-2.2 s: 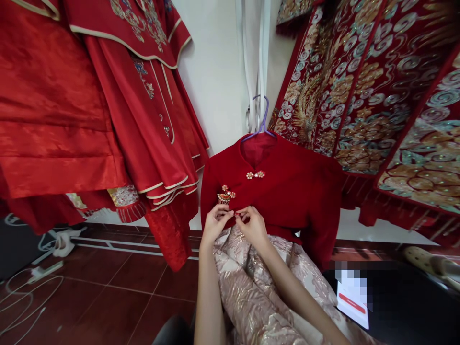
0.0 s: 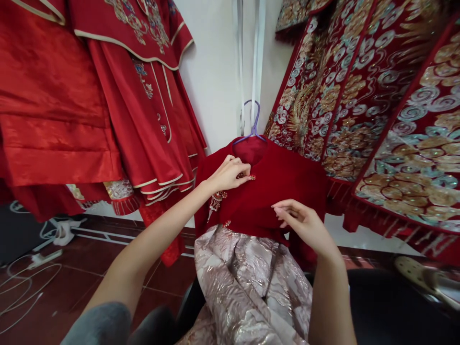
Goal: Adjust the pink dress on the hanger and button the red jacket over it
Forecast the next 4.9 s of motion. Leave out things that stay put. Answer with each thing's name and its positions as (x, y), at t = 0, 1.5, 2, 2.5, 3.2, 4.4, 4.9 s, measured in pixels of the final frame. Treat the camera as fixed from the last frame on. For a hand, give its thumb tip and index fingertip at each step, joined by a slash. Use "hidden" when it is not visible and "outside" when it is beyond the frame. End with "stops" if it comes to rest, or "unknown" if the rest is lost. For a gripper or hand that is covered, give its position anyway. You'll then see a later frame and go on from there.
red velvet jacket: (262, 194) (257, 159) (266, 170) (240, 189) (205, 215) stops
pink brocade dress: (252, 286) (252, 286) (252, 286) (252, 286) (246, 252) (249, 254) (249, 255)
purple hanger: (253, 133) (253, 133) (253, 133) (253, 133) (253, 133) (254, 148) (255, 148)
left hand: (252, 178)/(248, 179) (215, 162)/(216, 156) unknown
right hand: (278, 211)/(274, 209) (316, 164)/(312, 154) (317, 174)/(311, 177) unknown

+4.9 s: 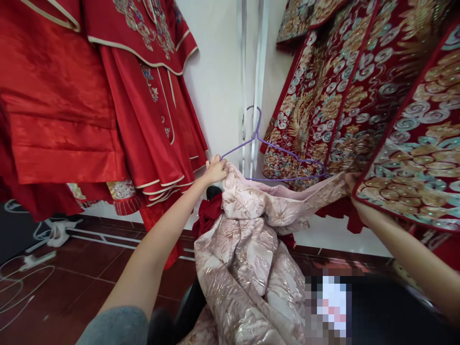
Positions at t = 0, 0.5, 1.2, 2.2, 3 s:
left hand: (228, 166)/(227, 169) (228, 168)/(227, 170) (213, 170)/(214, 169) (207, 162)/(210, 162) (196, 173)/(199, 174)

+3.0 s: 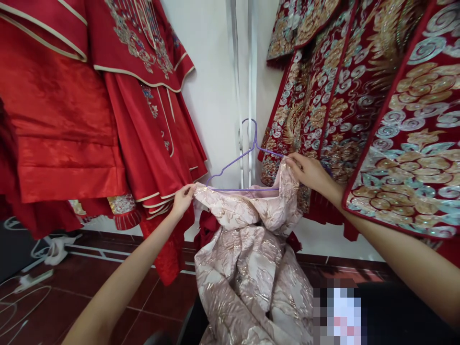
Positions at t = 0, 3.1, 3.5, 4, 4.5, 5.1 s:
red velvet jacket: (207, 228) (313, 224) (311, 219) (265, 178) (267, 180) (270, 203)
purple hanger: (254, 159) (250, 148) stops
left hand: (196, 185)/(199, 186) (207, 191)/(204, 191) (210, 185)/(208, 185) (202, 159)/(199, 156) (217, 178)/(213, 178) (236, 189)/(232, 184)

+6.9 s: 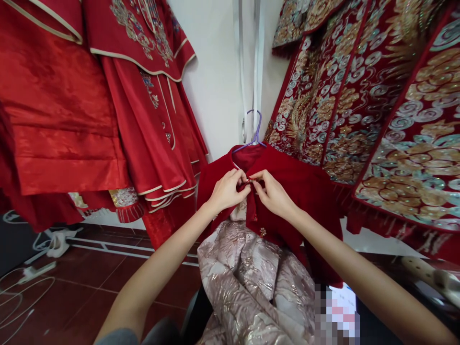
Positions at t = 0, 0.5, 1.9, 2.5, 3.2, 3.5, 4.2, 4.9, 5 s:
red velvet jacket: (267, 201) (269, 202) (268, 197) (266, 191) stops
left hand: (249, 187)/(247, 183) (248, 185)/(248, 184) (244, 187)/(246, 186) (244, 197)/(250, 195) (219, 201)/(215, 195) (223, 204)/(221, 197) (223, 201)/(221, 194) stops
right hand: (254, 183)/(252, 180) (252, 183)/(253, 177) (261, 184)/(261, 183) (256, 211)/(259, 204) (240, 202)/(240, 198) (237, 204)/(236, 200) (229, 197)/(227, 193) stops

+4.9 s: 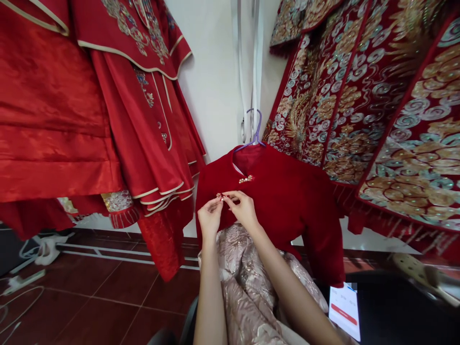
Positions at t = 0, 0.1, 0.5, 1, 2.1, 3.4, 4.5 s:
left hand: (223, 201)/(221, 198) (223, 202)/(221, 199) (215, 219)/(218, 218) (230, 238)/(225, 235) (227, 215)/(223, 214) (234, 234)/(228, 221) (230, 219)/(231, 219)
right hand: (226, 198)/(222, 194) (226, 198)/(222, 194) (252, 218)/(249, 219) (264, 231)/(258, 222) (247, 229)/(247, 228) (240, 227)/(234, 214) (241, 224)/(237, 212)

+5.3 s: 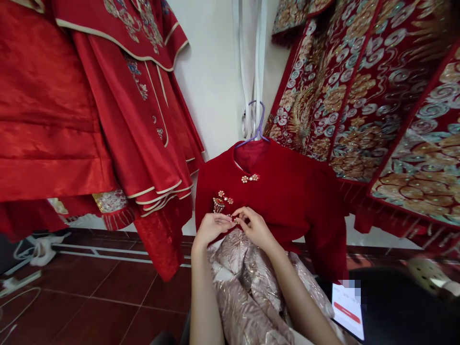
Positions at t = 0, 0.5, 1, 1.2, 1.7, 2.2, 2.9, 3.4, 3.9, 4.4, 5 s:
left hand: (236, 225)/(233, 221) (238, 226)/(233, 222) (239, 228)/(233, 222) (238, 228)/(233, 223) (234, 228)/(232, 224) (235, 228)/(232, 224) (230, 226)/(231, 223) (228, 228)/(230, 225) (236, 230)/(231, 227) (237, 225)/(234, 223) (223, 200)/(225, 200)
right hand: (238, 219)/(233, 217) (238, 220)/(235, 217) (237, 223)/(233, 220) (238, 224)/(233, 219) (238, 224)/(232, 221) (237, 224)/(233, 220) (263, 207)/(261, 206) (250, 215)/(247, 215) (241, 226)/(236, 223) (241, 231)/(239, 226) (248, 240)/(246, 235)

